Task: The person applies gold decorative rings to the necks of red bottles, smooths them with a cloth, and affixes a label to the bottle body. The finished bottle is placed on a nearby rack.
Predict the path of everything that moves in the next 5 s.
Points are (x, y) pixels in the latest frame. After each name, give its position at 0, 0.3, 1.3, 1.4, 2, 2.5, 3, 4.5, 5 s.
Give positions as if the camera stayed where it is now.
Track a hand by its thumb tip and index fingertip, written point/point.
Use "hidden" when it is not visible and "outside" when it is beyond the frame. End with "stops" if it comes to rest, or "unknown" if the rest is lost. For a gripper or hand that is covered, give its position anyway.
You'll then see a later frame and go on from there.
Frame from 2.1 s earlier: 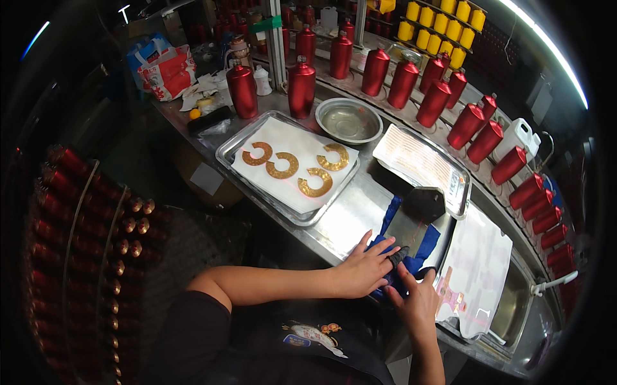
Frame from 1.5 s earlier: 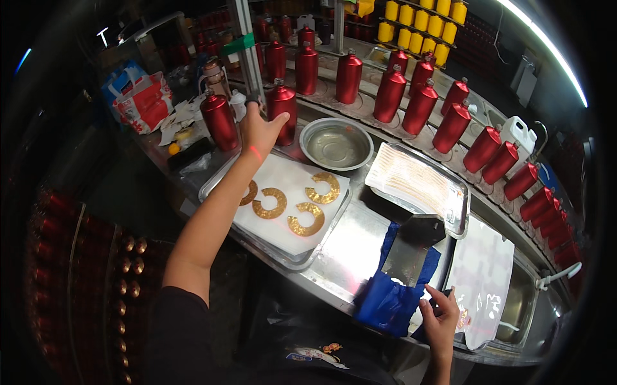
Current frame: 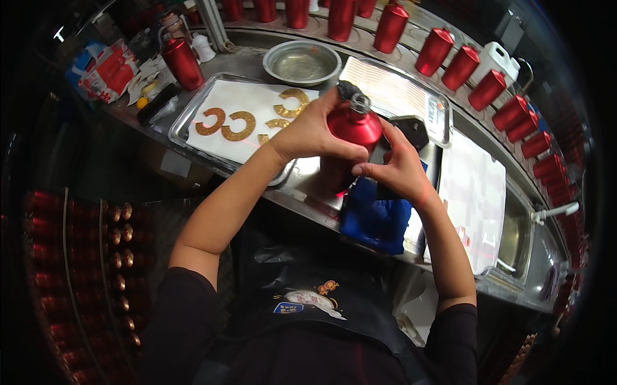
gold C-shaped ring decal: (293, 102) (293, 102) (244, 105) (245, 106) (227, 98) (233, 103) (316, 166) (372, 148) (370, 148)
thin blue scraper: hidden hidden hidden hidden hidden (323, 233) (346, 223) (395, 178) (395, 178)
left hand: (365, 157)/(363, 102) (366, 173)/(346, 106) (228, 102)/(206, 94) (227, 103)/(205, 96) (213, 98)/(201, 91) (233, 96)/(220, 92) (300, 154)/(291, 128) (351, 143)/(336, 116) (350, 141)/(335, 117)
right hand: (357, 170)/(370, 115) (340, 177)/(356, 131) (393, 190)/(405, 155) (393, 192)/(403, 157) (382, 189)/(392, 154) (306, 190)/(302, 174) (338, 176)/(334, 172) (374, 141)/(382, 101) (374, 136)/(384, 95)

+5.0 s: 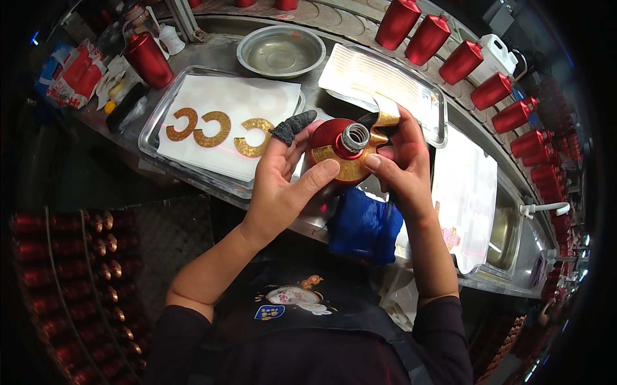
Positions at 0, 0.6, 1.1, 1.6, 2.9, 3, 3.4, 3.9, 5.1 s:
red bottle: (335, 157) (334, 162) (333, 160) (334, 159) (328, 152) (326, 148) (314, 144) (323, 151) (315, 164)
gold C-shaped ring decal: (358, 164) (355, 167) (351, 166) (353, 167) (349, 157) (346, 154) (341, 147) (342, 152) (323, 171)
thin blue scraper: (386, 207) (386, 206) (384, 206) (384, 207) (387, 193) (384, 191) (377, 188) (380, 193) (366, 212)
left hand: (335, 165)/(316, 127) (326, 155)/(313, 124) (320, 149)/(313, 126) (340, 164)/(311, 118) (336, 188)/(321, 150) (331, 176)/(315, 143) (340, 194)/(318, 164) (348, 191)/(330, 154) (304, 171)/(308, 116)
right hand: (364, 158)/(379, 100) (361, 159)/(375, 103) (360, 156)/(376, 100) (363, 158)/(376, 102) (360, 150)/(372, 94) (357, 146)/(368, 93) (349, 140)/(358, 91) (359, 137)/(360, 94) (339, 164)/(353, 102)

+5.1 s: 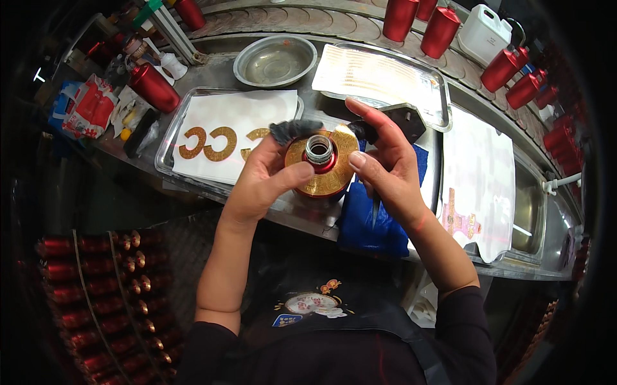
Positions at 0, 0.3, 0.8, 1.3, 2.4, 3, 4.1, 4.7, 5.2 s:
red bottle: (320, 168) (320, 168) (312, 174) (309, 173) (310, 175) stops
gold C-shaped ring decal: (329, 174) (328, 176) (317, 181) (318, 180) (325, 178) (327, 179) (330, 179) (329, 175) (330, 173)
thin blue scraper: (375, 210) hidden hidden hidden (382, 223) (386, 218) (380, 228) (377, 218) (382, 217)
left hand: (308, 177)/(310, 122) (323, 180)/(314, 133) (306, 216)/(326, 133) (319, 183)/(311, 135) (323, 185)/(314, 136) (326, 185)/(318, 139) (325, 184)/(317, 138) (331, 188)/(312, 140) (335, 180)/(318, 148)
right hand: (342, 165)/(351, 102) (336, 168)/(346, 103) (340, 166)/(355, 105) (331, 168)/(331, 146) (338, 173)/(332, 150) (340, 169)/(334, 149) (346, 189)/(353, 168) (343, 176)/(351, 164) (347, 161)/(348, 145)

